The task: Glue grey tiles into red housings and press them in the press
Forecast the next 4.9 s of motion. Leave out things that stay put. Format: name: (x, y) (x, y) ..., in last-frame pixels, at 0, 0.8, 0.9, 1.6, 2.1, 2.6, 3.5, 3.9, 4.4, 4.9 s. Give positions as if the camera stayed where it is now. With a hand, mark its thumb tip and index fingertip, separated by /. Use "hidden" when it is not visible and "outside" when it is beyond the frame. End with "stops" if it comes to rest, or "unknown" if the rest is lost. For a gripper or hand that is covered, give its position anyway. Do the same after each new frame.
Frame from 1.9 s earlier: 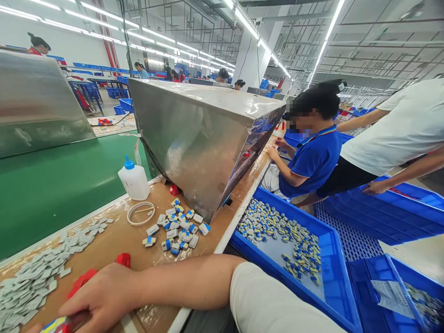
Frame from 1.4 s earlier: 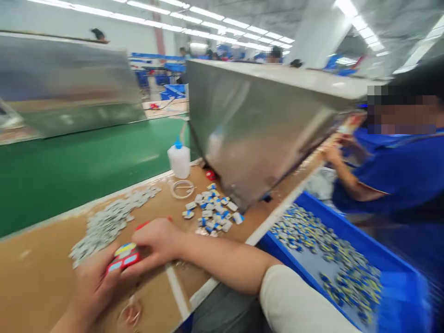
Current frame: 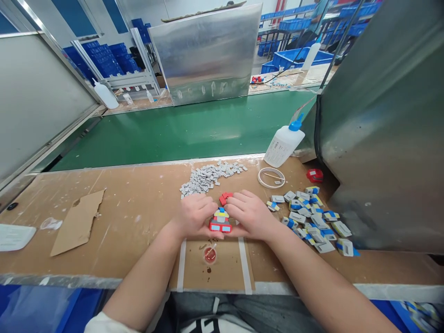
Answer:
red toy housing with grey, yellow and blue top: (221, 220) (208, 206) (202, 207) (185, 210) (186, 211) (187, 212) (209, 214) (217, 206) (216, 206) (220, 212)
left hand: (226, 241)/(215, 215) (215, 220)/(218, 200) (198, 214)/(211, 202) (171, 216)/(190, 209) (174, 218)/(192, 211) (173, 222)/(193, 210) (216, 242)/(220, 207) (225, 223)/(222, 191) (226, 219)/(225, 192) (227, 233)/(225, 192)
right hand: (217, 230)/(228, 219) (230, 220)/(227, 204) (230, 216)/(227, 204) (224, 211)/(223, 206) (223, 213)/(222, 207) (223, 213)/(221, 209) (215, 224)/(208, 215) (220, 207)/(223, 204) (218, 208)/(223, 205) (220, 223)/(220, 206)

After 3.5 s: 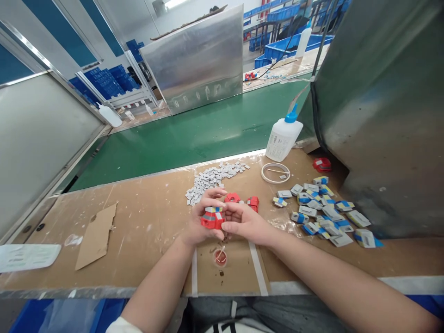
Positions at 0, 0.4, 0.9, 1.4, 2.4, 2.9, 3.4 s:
red toy housing with grey, yellow and blue top: (213, 217) (221, 208) (220, 208) (225, 214) (226, 209) (226, 208) (234, 220)
left hand: (222, 245)/(223, 209) (230, 225)/(223, 192) (231, 220)/(226, 194) (233, 234)/(226, 193) unknown
right hand: (219, 227)/(214, 218) (223, 209)/(227, 205) (222, 210)/(227, 206) (226, 225)/(224, 207) unknown

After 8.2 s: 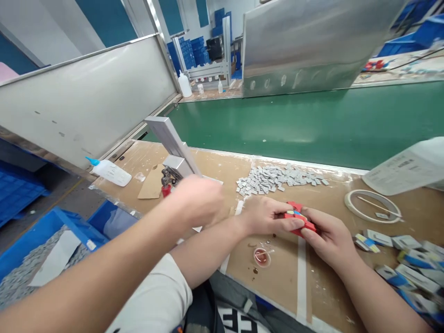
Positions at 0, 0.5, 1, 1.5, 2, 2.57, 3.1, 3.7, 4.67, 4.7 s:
red toy housing with grey, yellow and blue top: (298, 221) (298, 220) (298, 221) (296, 223) (296, 205) (294, 226) (293, 218) (286, 219) (280, 218) (280, 218)
metal toggle press with red handle: (176, 170) (176, 170) (176, 170) (176, 170) (176, 170) (176, 170) (176, 170) (176, 170) (188, 166) (188, 166)
left hand: (277, 195)/(269, 207) (310, 226)/(281, 223) (305, 209)/(276, 221) (306, 228)/(275, 220) (302, 237)/(276, 219) (300, 245)/(279, 219) (302, 241)/(289, 211) (197, 214)/(194, 210) (200, 212)/(185, 191) (201, 211)/(186, 190)
right hand: (294, 226)/(301, 231) (293, 225)/(299, 229) (293, 225)/(303, 232) (294, 226)/(301, 229) (292, 232)/(295, 223) (294, 239)/(291, 220) (292, 234)/(289, 213) (287, 227)/(291, 221) (281, 225)/(285, 221) (281, 224)/(285, 220)

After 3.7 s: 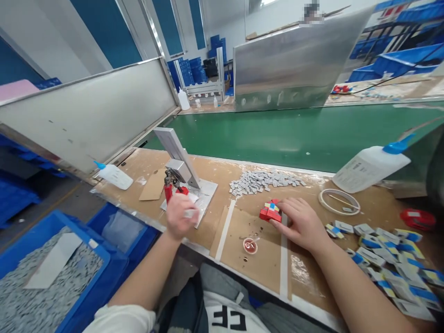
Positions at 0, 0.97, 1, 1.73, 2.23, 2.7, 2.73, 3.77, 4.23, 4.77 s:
red toy housing with grey, yellow and blue top: (271, 212) (266, 212) (266, 212) (268, 211) (269, 212) (268, 213) (269, 214) (267, 207) (266, 202) (268, 201)
metal toggle press with red handle: (182, 176) (188, 170) (188, 169) (196, 153) stops
left hand: (196, 207)/(193, 205) (198, 211)/(185, 193) (199, 210)/(186, 192) (223, 207)/(211, 202) (272, 230)/(261, 207) (271, 229)/(260, 210) (271, 231)/(260, 210) (230, 226)/(236, 209) (271, 218)/(266, 196) (272, 215)/(269, 194)
right hand: (270, 218)/(274, 214) (266, 217)/(271, 215) (266, 217)/(271, 214) (269, 222)/(266, 202) (268, 222)/(269, 210) (265, 221)/(267, 209) (265, 221)/(267, 209) (265, 215)/(267, 202) (268, 209)/(268, 195) (270, 206)/(270, 195)

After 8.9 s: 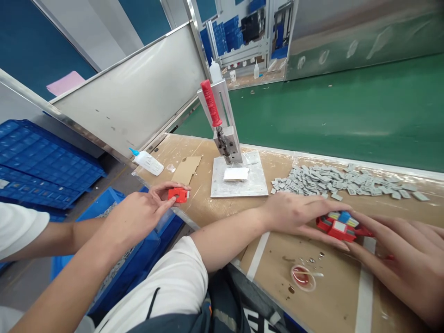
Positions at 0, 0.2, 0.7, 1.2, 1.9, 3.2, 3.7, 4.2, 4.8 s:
red toy housing with grey, yellow and blue top: (339, 226) (338, 223) (341, 219) (347, 218) (351, 226) (365, 216) (379, 216) (375, 211) (371, 219)
left hand: (346, 247)/(344, 210) (346, 248)/(344, 210) (349, 245)/(352, 209) (352, 244)/(356, 208) (355, 247)/(363, 211) (361, 258)/(374, 225) (374, 264)/(380, 222) (373, 263)/(376, 218) (356, 246)/(367, 205)
right hand: (347, 232)/(351, 205) (349, 231)/(350, 205) (349, 231)/(349, 207) (352, 230)/(352, 208) (353, 232)/(357, 202) (363, 231)/(382, 203) (367, 226)/(392, 205) (362, 225)/(386, 202) (361, 226)/(386, 202)

